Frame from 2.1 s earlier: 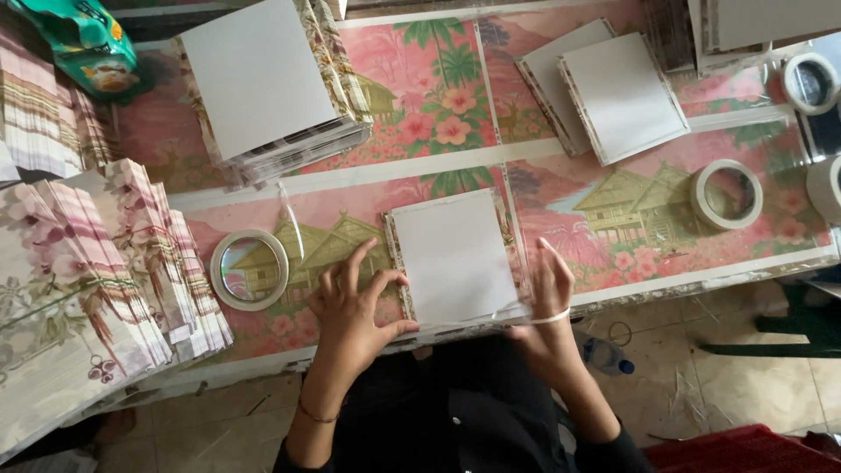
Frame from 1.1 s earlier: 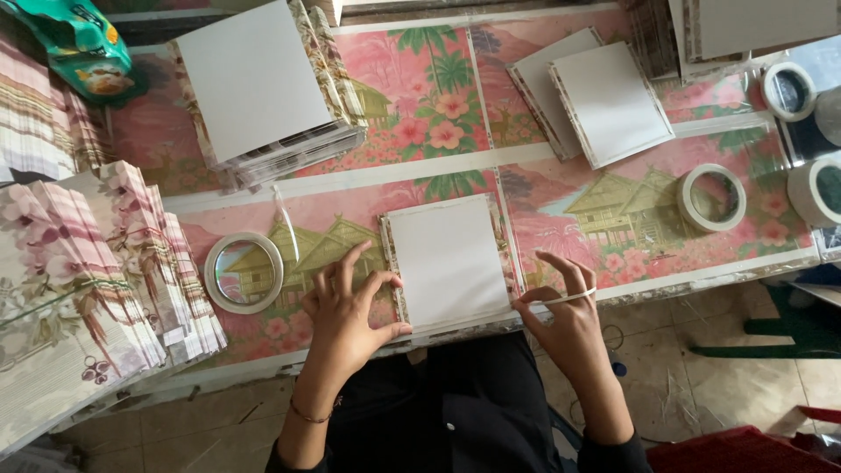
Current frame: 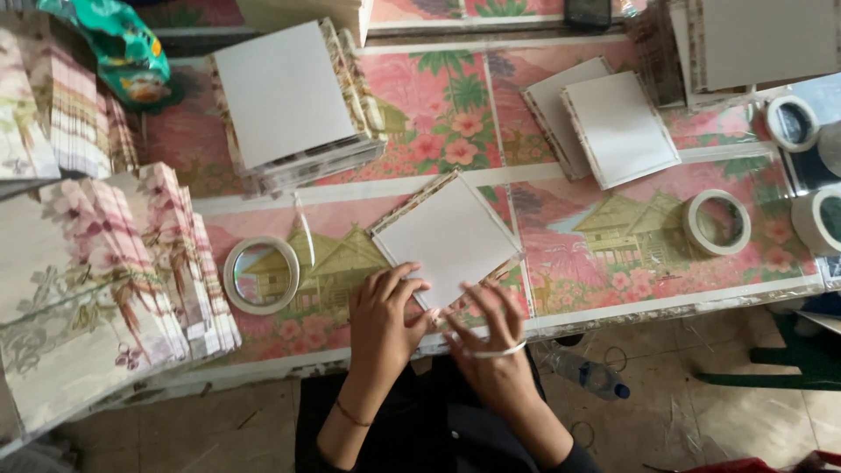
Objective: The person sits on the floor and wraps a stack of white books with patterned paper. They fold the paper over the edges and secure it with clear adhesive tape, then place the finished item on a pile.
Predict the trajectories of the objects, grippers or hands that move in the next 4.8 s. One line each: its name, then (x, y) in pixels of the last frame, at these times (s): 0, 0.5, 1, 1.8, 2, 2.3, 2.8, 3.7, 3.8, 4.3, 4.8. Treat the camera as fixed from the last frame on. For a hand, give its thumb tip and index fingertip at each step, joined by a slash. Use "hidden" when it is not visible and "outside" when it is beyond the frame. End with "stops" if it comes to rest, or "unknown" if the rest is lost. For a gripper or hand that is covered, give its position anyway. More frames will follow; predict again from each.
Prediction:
white card with floral border: (447, 240) (445, 244) (444, 241) (446, 243) (443, 244) (439, 245) (442, 250) (438, 240) (437, 241) (435, 241) (457, 281)
thin, nearly empty tape roll: (497, 351) (514, 323) (510, 290) (554, 265) (556, 264) (578, 267) (573, 260) (545, 281) (546, 281) (565, 297) (559, 378)
left hand: (430, 313)/(426, 293) (438, 318)/(425, 294) (439, 321)/(433, 310) (444, 323)/(421, 293) (435, 324)/(414, 290) (430, 327)/(409, 288) (418, 327)/(402, 290) (418, 296)/(405, 261) (446, 292)/(447, 255) (490, 287)/(473, 260) (514, 345)/(478, 275)
right hand: (444, 335)/(441, 313) (462, 321)/(470, 318) (463, 316)/(474, 315) (481, 307)/(483, 249) (506, 290)/(494, 261) (540, 288)/(530, 248) (521, 285)/(530, 280) (497, 292)/(505, 290) (496, 292)/(504, 290) (513, 295)/(517, 291) (520, 355)/(534, 344)

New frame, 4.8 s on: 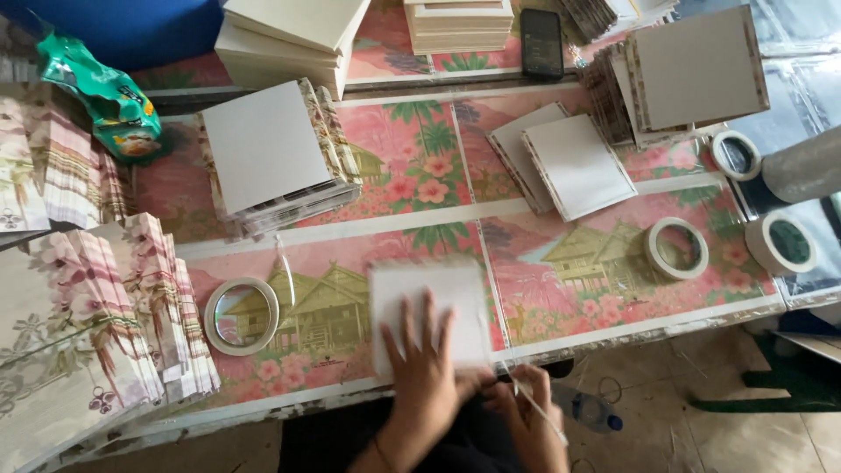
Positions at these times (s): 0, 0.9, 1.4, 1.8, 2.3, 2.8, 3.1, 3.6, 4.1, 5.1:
white card with floral border: (430, 315) (546, 173) stops
white card with floral border: (265, 147) (265, 147) (265, 142) (304, 174) (419, 304) stops
thin, nearly empty tape roll: (539, 410) hidden hidden hidden (517, 353) (440, 379) (441, 374) (453, 378) (528, 379) (497, 331)
black smartphone: (541, 45) (541, 45) (541, 28) (530, 3) hidden hidden hidden hidden hidden hidden
left hand: (491, 377)/(451, 309) (361, 346)/(348, 318) (301, 219)/(271, 173) (319, 229)/(317, 206) (410, 372)/(417, 349) (379, 367)/(375, 360) (379, 368)/(377, 358) (388, 376)/(376, 361) (386, 373)/(373, 363) (379, 366)/(378, 341)
right hand: (499, 388)/(513, 376) (522, 79)/(536, 46) (556, 61)/(553, 17) outside (468, 337)/(457, 332) (397, 375)/(398, 375) (395, 370)/(396, 366) (463, 417)/(470, 308) (500, 398)/(486, 329) (449, 363)/(463, 366)

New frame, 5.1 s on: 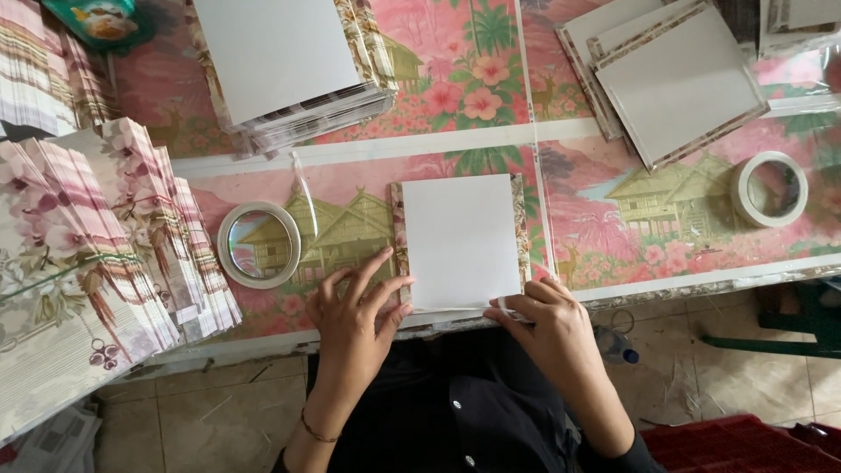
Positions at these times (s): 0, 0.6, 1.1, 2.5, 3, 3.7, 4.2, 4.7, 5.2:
thin, nearly empty tape roll: (547, 279) (546, 291) (544, 304) (552, 314) (568, 399) (537, 340) (478, 376) hidden hidden
white tape roll: (259, 244) (259, 244) (259, 244) (259, 244) (259, 244) (259, 244) (259, 244) (259, 244) (329, 259)
left hand: (410, 308)/(411, 281) (409, 307)/(410, 282) (411, 305)/(410, 279) (467, 300)/(462, 268) (462, 294)/(469, 270) (340, 444)/(354, 438) (463, 385)/(467, 386) (346, 345)/(330, 354) (297, 312)/(298, 297)
right hand: (489, 310)/(503, 313) (488, 312)/(495, 314) (481, 305)/(474, 284) (482, 302)/(500, 297) (475, 394)/(485, 387) (519, 357)/(495, 341) (483, 423)/(470, 328) (629, 298)/(638, 279) (480, 327)/(474, 309)

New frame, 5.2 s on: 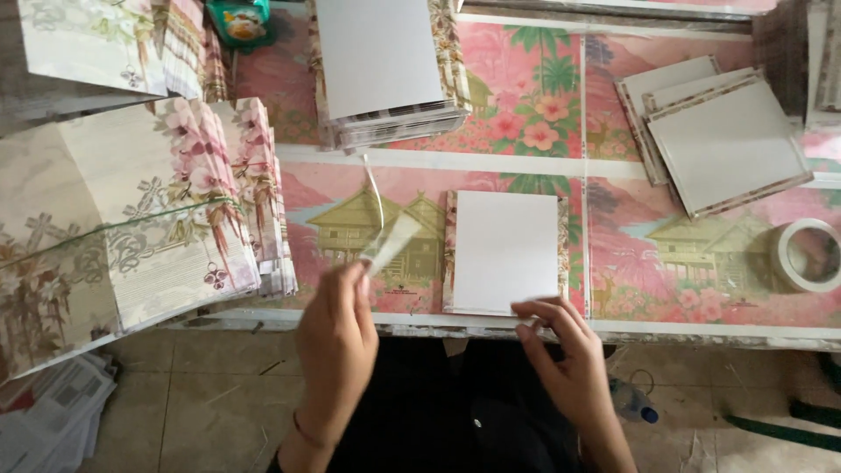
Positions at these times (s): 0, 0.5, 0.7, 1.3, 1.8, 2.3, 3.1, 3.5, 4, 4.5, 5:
white tape roll: (390, 244) (507, 344) (521, 357) (524, 364) (525, 362) (498, 342) (492, 331) (490, 298) (571, 356) (593, 367) (593, 352)
left hand: (359, 282)/(362, 269) (474, 341)/(473, 333) (488, 346)/(489, 335) (501, 353)/(506, 341) (494, 351)/(500, 340) (513, 366)/(517, 355) (513, 366)/(522, 357) (471, 320)/(471, 308) (511, 339)/(519, 307) (510, 325)/(518, 319) (506, 300)/(500, 299)
right hand: (519, 327)/(515, 310) (561, 342)/(541, 379) (564, 365)/(539, 391) (560, 379)/(536, 403) (560, 379)/(537, 402) (526, 367)/(516, 388) (524, 369)/(518, 384) (605, 365)/(580, 313) (615, 364)/(536, 284) (531, 331)/(528, 330) (535, 313)/(545, 317)

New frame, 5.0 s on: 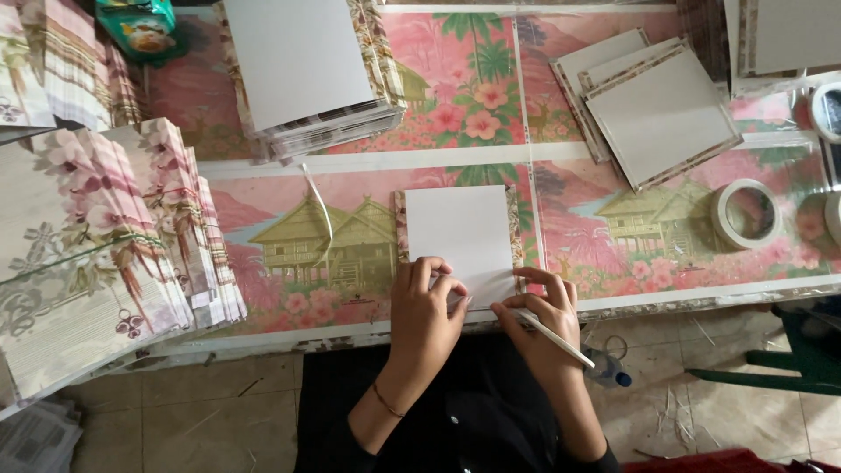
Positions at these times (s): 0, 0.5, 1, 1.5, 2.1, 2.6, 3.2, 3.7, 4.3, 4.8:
white card with floral border: (459, 250) (459, 247) (458, 248) (487, 239) (486, 245) (487, 243) (489, 250) (488, 251) (496, 230) (481, 240)
white tape roll: (553, 338) (556, 337) (583, 336) (510, 360) (523, 380) (526, 344) (639, 326) (614, 329) (511, 351) (540, 374)
left hand: (465, 296)/(458, 296) (473, 305)/(456, 294) (473, 307)/(455, 293) (439, 286)/(437, 272) (446, 317)/(435, 302) (452, 319)/(439, 314) (448, 323)/(434, 313) (443, 322)/(433, 311) (466, 292)/(455, 284) (438, 304)/(439, 287)
right hand: (494, 305)/(505, 309) (496, 297)/(503, 295) (522, 298)/(532, 293) (466, 326)/(466, 322) (470, 340)/(468, 323) (467, 309)/(477, 310) (568, 300)/(573, 297) (553, 293)/(560, 292) (464, 306)/(470, 310) (474, 379)/(462, 336)

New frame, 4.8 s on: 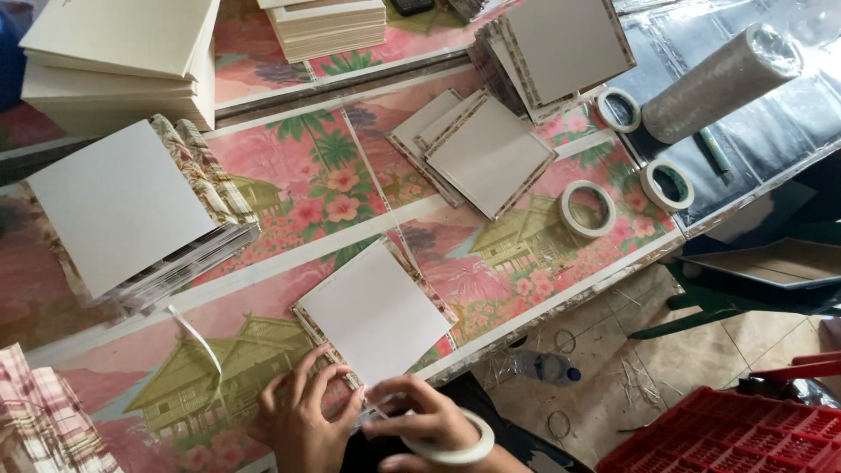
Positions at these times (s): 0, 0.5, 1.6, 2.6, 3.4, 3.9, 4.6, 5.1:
white card with floral border: (373, 315) (373, 314) (370, 313) (376, 312) (358, 315) (359, 318) (353, 315) (361, 314)
white tape roll: (448, 436) (482, 418) (472, 376) (507, 335) (437, 426) (445, 401) (471, 340) (497, 303)
left hand: (355, 390)/(349, 375) (354, 385)/(347, 376) (370, 397)/(349, 375) (360, 393)/(339, 377) (357, 395)/(345, 382) (357, 402)/(345, 384) (361, 397)/(345, 393) (368, 397)/(349, 395)
right hand: (387, 470)/(366, 428) (411, 397)/(405, 393) (400, 385)/(392, 327) (451, 322)/(459, 321) (369, 431)/(361, 387) (378, 390)/(387, 384) (413, 350)/(418, 343) (441, 307)/(446, 304)

